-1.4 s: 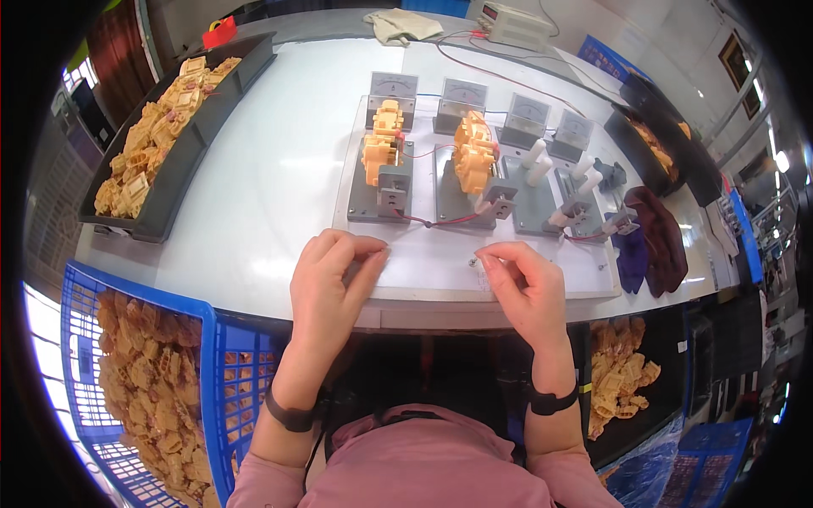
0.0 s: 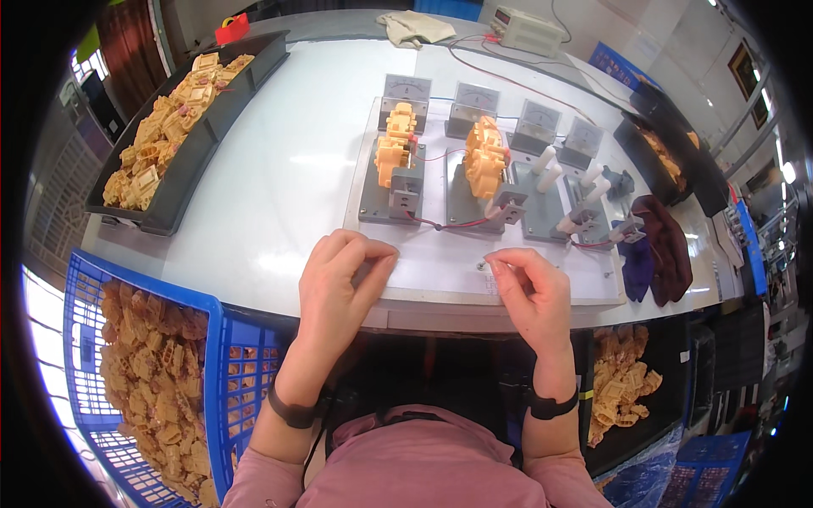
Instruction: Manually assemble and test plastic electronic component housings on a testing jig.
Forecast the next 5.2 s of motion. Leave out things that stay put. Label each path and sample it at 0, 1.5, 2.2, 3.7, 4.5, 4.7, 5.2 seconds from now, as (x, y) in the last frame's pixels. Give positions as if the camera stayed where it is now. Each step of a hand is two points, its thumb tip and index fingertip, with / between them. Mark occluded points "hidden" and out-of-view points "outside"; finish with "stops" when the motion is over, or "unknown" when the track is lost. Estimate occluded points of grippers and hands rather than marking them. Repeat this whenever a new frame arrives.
orange plastic component housing: (395, 144) (395, 144) (374, 126) hidden hidden hidden hidden
left hand: (387, 262)/(385, 258) (381, 241)/(384, 232) (377, 125)/(368, 107) (302, 235)/(310, 204) (358, 256)/(366, 243) (358, 258)/(366, 244) (352, 256)/(359, 243)
right hand: (495, 268)/(495, 261) (401, 241)/(426, 184) (361, 235)/(367, 194) (664, 307)/(663, 296) (477, 261)/(486, 257) stops

